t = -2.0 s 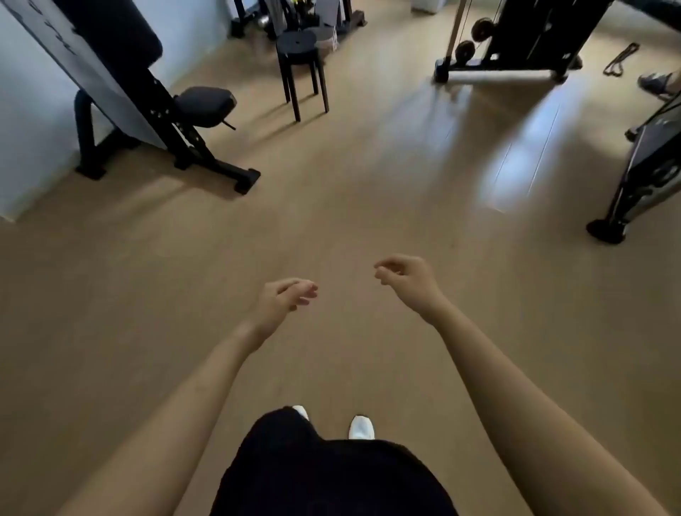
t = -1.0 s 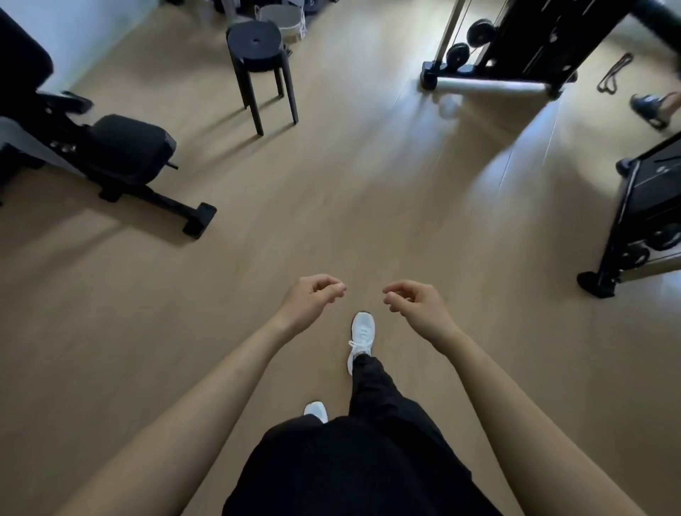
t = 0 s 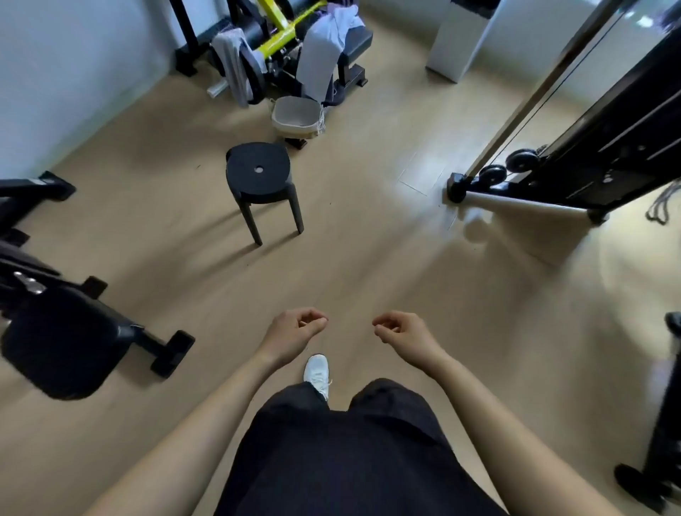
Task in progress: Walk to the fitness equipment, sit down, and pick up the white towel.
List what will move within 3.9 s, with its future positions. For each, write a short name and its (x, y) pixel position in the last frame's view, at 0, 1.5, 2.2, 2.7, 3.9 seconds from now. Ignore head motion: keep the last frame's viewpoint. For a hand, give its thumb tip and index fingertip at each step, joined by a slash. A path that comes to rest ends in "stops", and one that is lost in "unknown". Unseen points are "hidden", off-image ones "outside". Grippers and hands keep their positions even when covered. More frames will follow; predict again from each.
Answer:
white towel: (322, 51) (322, 51) (335, 57) (332, 45) (287, 57)
left hand: (326, 323)/(330, 324) outside (346, 34)/(338, 41) (328, 20)/(327, 22) (242, 4)/(246, 8)
right hand: (378, 327)/(373, 327) outside/(357, 0) (347, 25)/(338, 25) (344, 9)/(344, 5) outside

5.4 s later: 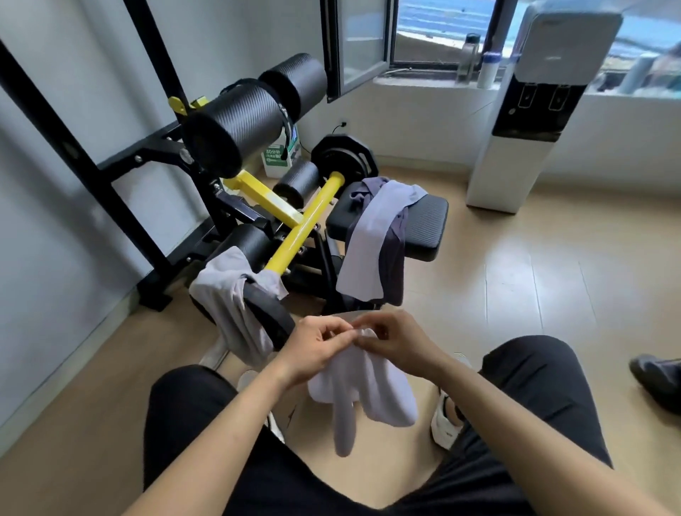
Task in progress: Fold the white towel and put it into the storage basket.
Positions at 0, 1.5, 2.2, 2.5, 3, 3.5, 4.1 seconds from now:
white towel: (360, 381) (345, 367) (359, 371) (358, 378) (341, 382) (327, 363) (323, 347)
left hand: (355, 334)/(359, 339) (341, 336)/(342, 336) (357, 347)/(358, 340) (350, 345)/(355, 348) (328, 345)/(335, 347) (288, 319)/(294, 318) (252, 319)/(258, 314)
right hand: (353, 336)/(350, 328) (363, 341)/(358, 336) (352, 345)/(361, 337) (347, 358)/(355, 347) (342, 362)/(344, 355) (350, 382)/(358, 382) (391, 335)/(393, 331)

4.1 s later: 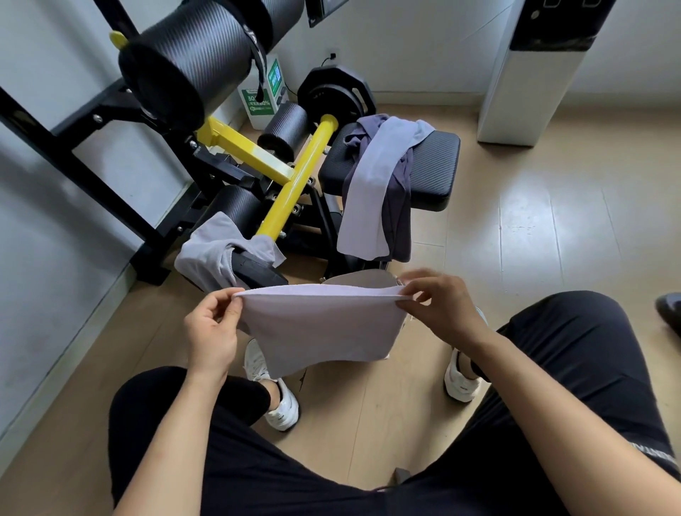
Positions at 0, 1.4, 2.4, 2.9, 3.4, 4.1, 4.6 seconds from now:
white towel: (321, 325) (340, 310) (343, 338) (328, 351) (357, 339) (340, 338) (315, 324)
left hand: (238, 298)/(244, 292) (270, 305)/(274, 305) (335, 322)/(333, 312) (305, 324)/(306, 318) (334, 347)/(334, 322) (320, 297)/(322, 301) (237, 289)/(245, 299)
right hand: (400, 303)/(401, 298) (406, 283)/(405, 286) (374, 318)/(357, 304) (370, 330)/(372, 323) (361, 317)/(358, 301) (362, 346)/(373, 339) (398, 323)/(395, 309)

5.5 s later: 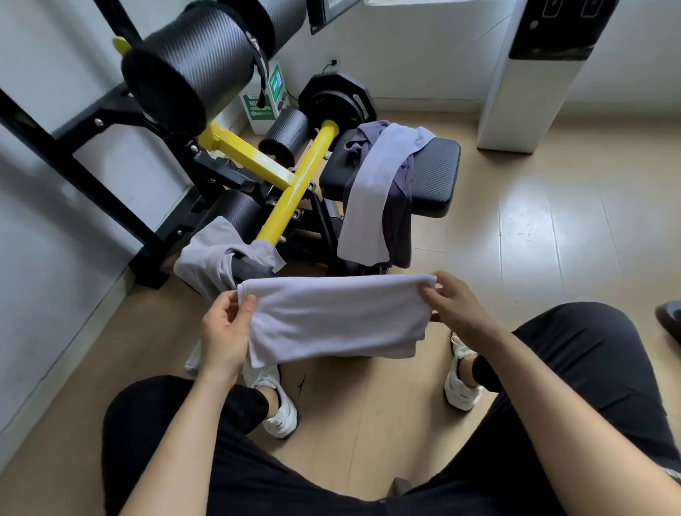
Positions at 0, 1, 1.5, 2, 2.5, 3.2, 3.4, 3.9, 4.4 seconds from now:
white towel: (335, 316) (349, 337) (338, 324) (338, 326) (347, 326) (352, 342) (348, 344) (334, 334) (353, 349)
left hand: (250, 292)/(255, 299) (340, 318)/(337, 315) (317, 314)/(315, 297) (299, 305)/(300, 296) (331, 332)/(320, 290) (343, 371)/(335, 308) (352, 371)/(340, 310) (349, 346)/(325, 304) (353, 357)/(338, 321)
right hand: (420, 284)/(418, 291) (355, 325)/(349, 308) (371, 319)/(375, 286) (368, 317)/(367, 281) (372, 315)/(373, 309) (368, 367)/(357, 300) (367, 362)/(358, 293) (358, 355)/(334, 327) (350, 371)/(346, 309)

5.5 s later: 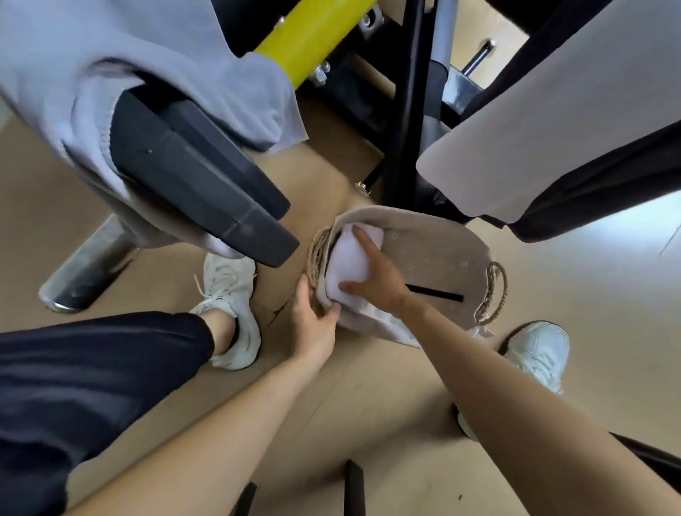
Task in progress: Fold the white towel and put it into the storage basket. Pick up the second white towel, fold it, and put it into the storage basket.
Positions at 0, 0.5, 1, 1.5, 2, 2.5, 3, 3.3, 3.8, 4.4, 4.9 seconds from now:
white towel: (349, 263) (356, 264) (371, 285) stops
white towel: (553, 117) (553, 117) (553, 117) (553, 117) (597, 24) (471, 5) (374, 144) (341, 246) outside (397, 494) (361, 429)
left hand: (336, 307)/(308, 275) (338, 309)/(315, 267) (368, 318)/(344, 273) (629, 99)/(614, 29) outside/(588, 1) unknown
right hand: (338, 284)/(356, 227) (342, 284)/(359, 225) (451, 287)/(447, 262) outside outside outside (501, 233)/(515, 170) (582, 412)/(594, 380) outside outside outside

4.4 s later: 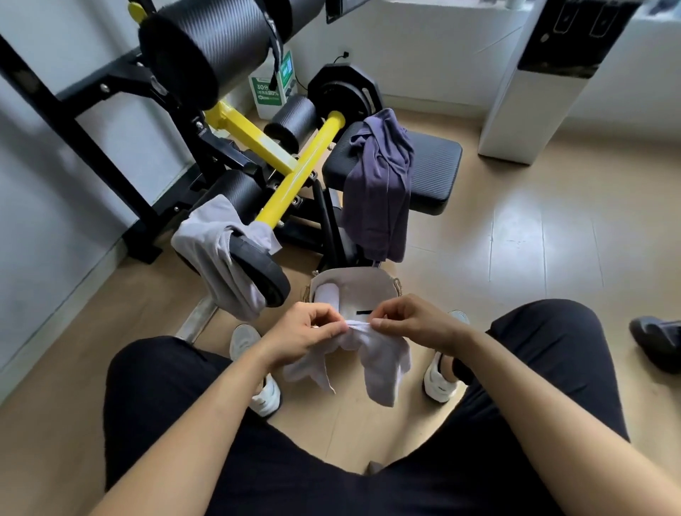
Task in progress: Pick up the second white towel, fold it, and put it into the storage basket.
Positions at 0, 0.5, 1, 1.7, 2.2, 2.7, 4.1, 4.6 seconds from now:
white towel: (360, 351) (340, 336) (332, 313) (351, 355) (359, 318) (376, 302) (359, 313) (334, 340)
left hand: (346, 326)/(346, 332) (288, 285)/(286, 307) (273, 280)/(269, 303) (342, 316)/(342, 317) (309, 315)/(324, 306) (312, 304)/(323, 302) (318, 289)/(321, 291) (339, 303)/(344, 293)
right hand: (369, 321)/(366, 330) (402, 332)/(413, 332) (419, 279)/(421, 280) (348, 317)/(357, 316) (384, 285)/(389, 286) (443, 249)/(445, 255) (380, 286)/(378, 287) (355, 301)/(350, 296)

